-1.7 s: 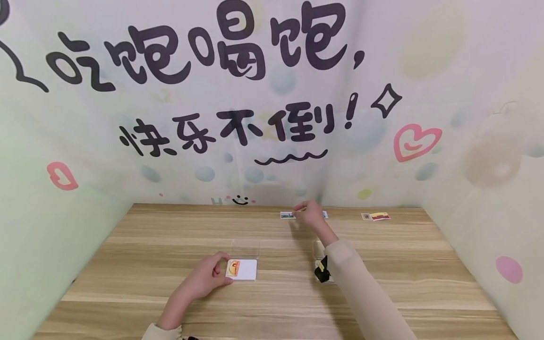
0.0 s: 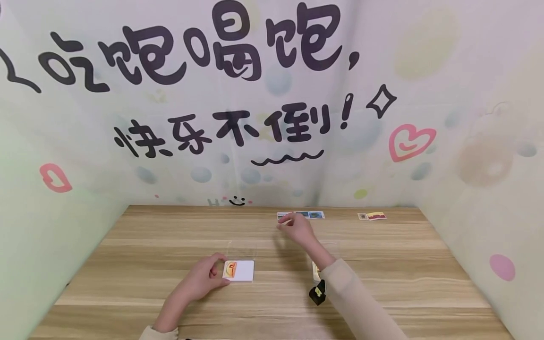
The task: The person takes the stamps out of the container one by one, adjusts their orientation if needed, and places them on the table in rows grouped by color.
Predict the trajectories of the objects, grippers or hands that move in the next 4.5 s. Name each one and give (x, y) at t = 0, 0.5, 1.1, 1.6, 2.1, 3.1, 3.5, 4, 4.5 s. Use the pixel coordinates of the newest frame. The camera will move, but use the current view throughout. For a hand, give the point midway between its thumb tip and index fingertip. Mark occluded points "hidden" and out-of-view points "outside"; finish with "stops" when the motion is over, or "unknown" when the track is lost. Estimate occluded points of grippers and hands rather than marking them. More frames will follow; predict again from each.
small pale tweezers: (284, 223) (278, 227) (270, 232) (265, 236) (260, 240) (248, 248) (245, 251) (242, 255) (239, 258)
right hand: (278, 225) (271, 229) (265, 232) (259, 238) (254, 243) (242, 253) (240, 255) (237, 259) (234, 263)

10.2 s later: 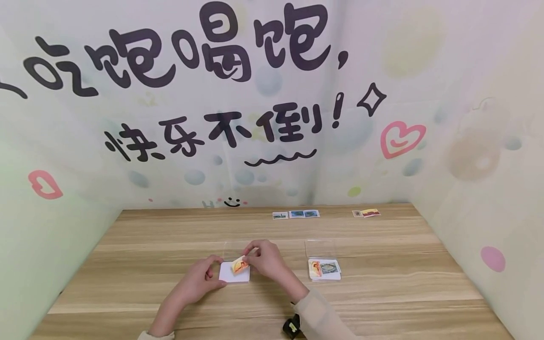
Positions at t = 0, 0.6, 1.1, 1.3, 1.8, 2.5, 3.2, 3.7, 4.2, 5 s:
orange and yellow stamp: (239, 265) (242, 264) (244, 264) (246, 264) (249, 264) (255, 262) (257, 259) (257, 258) (259, 256) (266, 250)
small pale tweezers: (251, 253) (254, 253) (256, 253) (258, 252) (262, 253) (267, 250) (269, 249) (270, 249) (272, 247) (278, 242)
right hand: (242, 258) (246, 258) (249, 258) (250, 258) (253, 259) (259, 257) (261, 254) (261, 254) (264, 251) (271, 246)

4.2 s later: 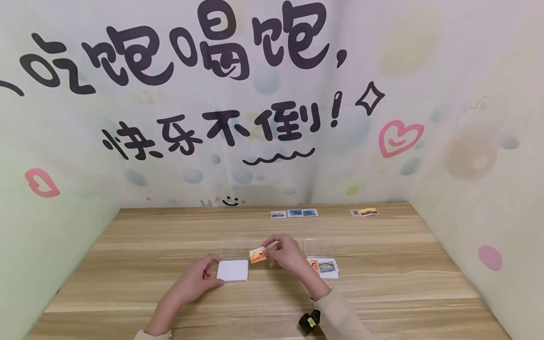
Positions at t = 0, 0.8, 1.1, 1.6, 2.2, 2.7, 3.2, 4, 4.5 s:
orange and yellow stamp: (258, 255) (264, 249) (267, 246) (270, 243) (274, 240) (279, 237) (282, 234) (287, 232) (291, 230)
small pale tweezers: (270, 246) (276, 241) (280, 239) (284, 236) (288, 234) (292, 231) (295, 230) (301, 226) (305, 225)
right hand: (262, 250) (269, 245) (272, 242) (276, 240) (279, 237) (284, 234) (287, 232) (292, 229) (296, 227)

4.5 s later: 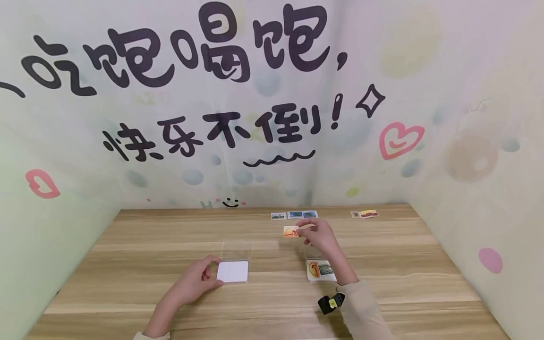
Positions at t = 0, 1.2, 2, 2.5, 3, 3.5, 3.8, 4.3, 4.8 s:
orange and yellow stamp: (292, 231) (303, 226) (307, 225) (310, 224) (313, 223) (317, 222) (318, 222) (321, 221) (325, 219)
small pale tweezers: (305, 227) (317, 222) (322, 222) (325, 221) (328, 220) (331, 220) (333, 219) (336, 219) (339, 218)
right hand: (297, 229) (309, 224) (313, 222) (316, 222) (319, 221) (322, 221) (323, 221) (326, 220) (330, 219)

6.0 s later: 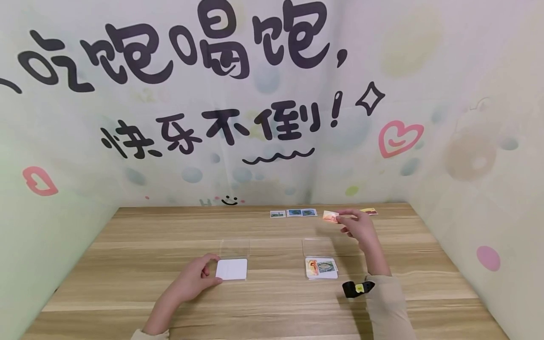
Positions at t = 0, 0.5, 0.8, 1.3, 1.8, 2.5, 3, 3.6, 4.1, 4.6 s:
orange and yellow stamp: (331, 216) (333, 216) (333, 216) (335, 215) (334, 215) (336, 216) (338, 217) (339, 217) stops
small pale tweezers: (345, 216) (348, 216) (349, 216) (350, 215) (350, 215) (351, 214) (352, 215) (354, 214) stops
right hand: (336, 215) (339, 215) (340, 216) (341, 215) (340, 214) (342, 214) (343, 216) (345, 215) stops

